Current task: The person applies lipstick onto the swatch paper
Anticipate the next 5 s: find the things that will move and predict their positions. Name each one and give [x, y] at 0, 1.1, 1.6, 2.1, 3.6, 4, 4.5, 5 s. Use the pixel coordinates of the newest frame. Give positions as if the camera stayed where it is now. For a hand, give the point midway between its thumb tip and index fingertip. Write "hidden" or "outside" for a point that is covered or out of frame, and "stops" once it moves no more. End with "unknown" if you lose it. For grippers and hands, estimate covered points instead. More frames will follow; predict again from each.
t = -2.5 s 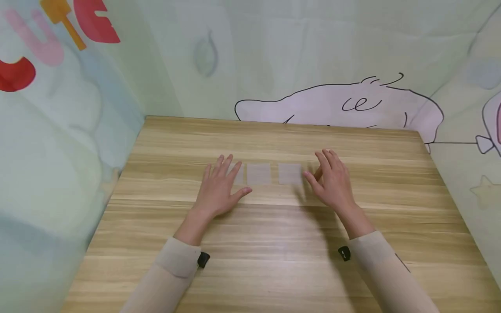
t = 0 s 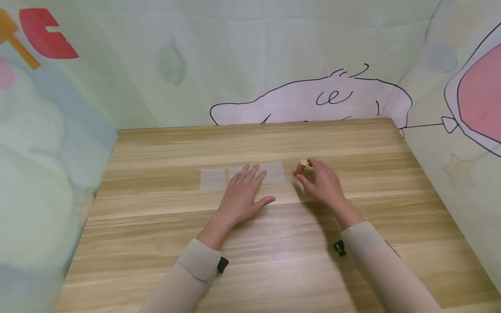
rose-gold lipstick tube: [297, 174] [298, 174] [298, 174] [299, 174] [306, 171] [301, 173] [297, 175] [288, 178]
rose-gold lipstick cap: [301, 166] [302, 166] [302, 166] [302, 167] [299, 166] [292, 169] [279, 171] [270, 177]
left hand: [260, 183] [268, 180] [273, 177] [278, 173] [276, 168] [269, 169] [264, 172] [258, 176]
right hand: [293, 168] [290, 175] [290, 175] [290, 175] [287, 171] [282, 172] [277, 175] [271, 180]

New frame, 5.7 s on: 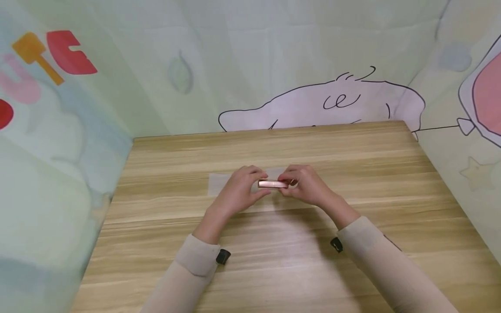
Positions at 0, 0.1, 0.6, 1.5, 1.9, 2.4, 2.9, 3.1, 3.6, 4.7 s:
rose-gold lipstick tube: [282, 184] [282, 184] [281, 185] [282, 181] [283, 179] [284, 177] stops
rose-gold lipstick cap: [266, 183] [266, 184] [266, 185] [254, 183] [249, 184] [241, 183] [235, 186] [232, 186] [219, 187] [191, 192]
left hand: [260, 184] [260, 186] [261, 187] [249, 185] [244, 186] [236, 186] [230, 188] [228, 188] [216, 188] [189, 193]
right hand: [270, 185] [269, 185] [266, 187] [274, 184] [275, 182] [275, 180] [275, 180] [275, 179] stops

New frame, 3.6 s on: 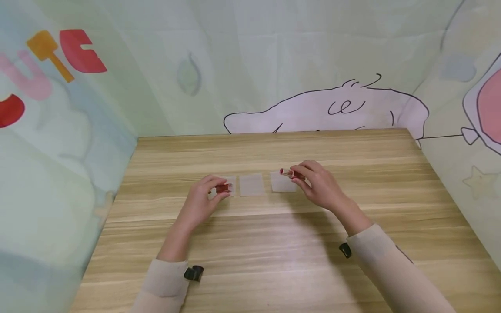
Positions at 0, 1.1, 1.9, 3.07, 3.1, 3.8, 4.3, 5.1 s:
rose-gold lipstick tube: [292, 174] [291, 176] [292, 178] [291, 180] [291, 180] [291, 178] [290, 179] [281, 185]
rose-gold lipstick cap: [224, 188] [195, 192] [182, 198] stops
left hand: [221, 189] [193, 193] [180, 199] [185, 187] [185, 187] [218, 186] [233, 189] [251, 187]
right hand: [281, 174] [281, 178] [281, 180] [279, 181] [279, 181] [279, 179] [279, 181] [271, 187]

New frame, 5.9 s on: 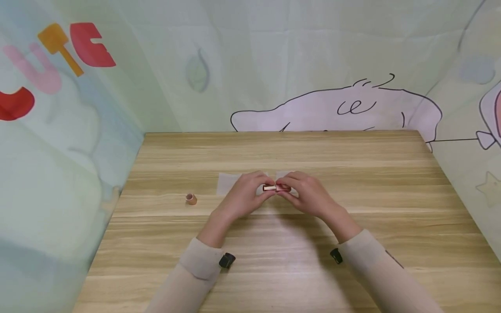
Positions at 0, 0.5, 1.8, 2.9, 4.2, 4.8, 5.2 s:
rose-gold lipstick tube: [277, 188] [278, 188] [277, 188] [273, 189] [282, 177] [282, 174] [280, 172]
left hand: [266, 189] [266, 189] [265, 191] [263, 191] [225, 196] [221, 198] [220, 199]
right hand: [267, 189] [268, 188] [267, 189] [267, 185] [273, 177] [274, 173] [272, 171]

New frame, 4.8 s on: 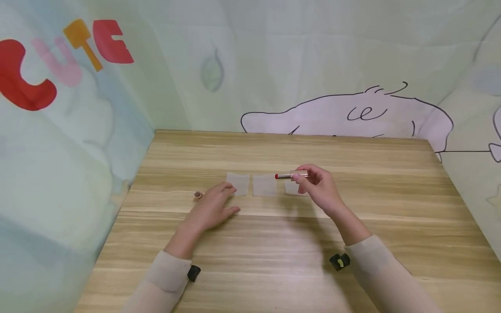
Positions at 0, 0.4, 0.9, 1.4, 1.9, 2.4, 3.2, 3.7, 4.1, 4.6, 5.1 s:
rose-gold lipstick tube: [292, 176] [290, 173] [285, 173] [276, 173] [260, 172] [250, 175] [246, 174] [245, 182] [246, 175] [264, 163] [276, 166]
left hand: [229, 197] [228, 198] [227, 203] [227, 205] [227, 205] [226, 206] [226, 207] [226, 207] [226, 207] [237, 200] [252, 204]
right hand: [284, 174] [282, 173] [277, 172] [268, 172] [251, 172] [238, 175] [233, 175] [232, 183] [232, 177] [249, 165] [262, 167]

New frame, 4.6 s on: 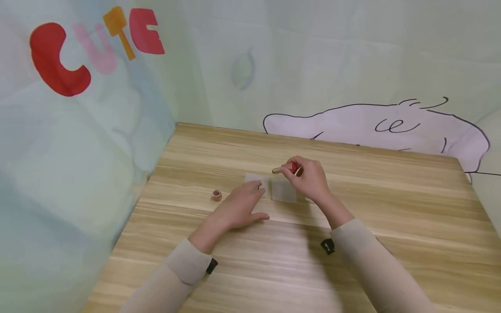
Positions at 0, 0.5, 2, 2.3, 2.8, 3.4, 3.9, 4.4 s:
rose-gold lipstick tube: [288, 168] [300, 171] [295, 180] [294, 180] [293, 180] [294, 185] [302, 177] [321, 173]
left hand: [257, 203] [272, 207] [272, 211] unknown
right hand: [273, 168] [285, 171] [280, 182] [279, 182] [280, 183] [278, 186] [287, 176] [305, 172]

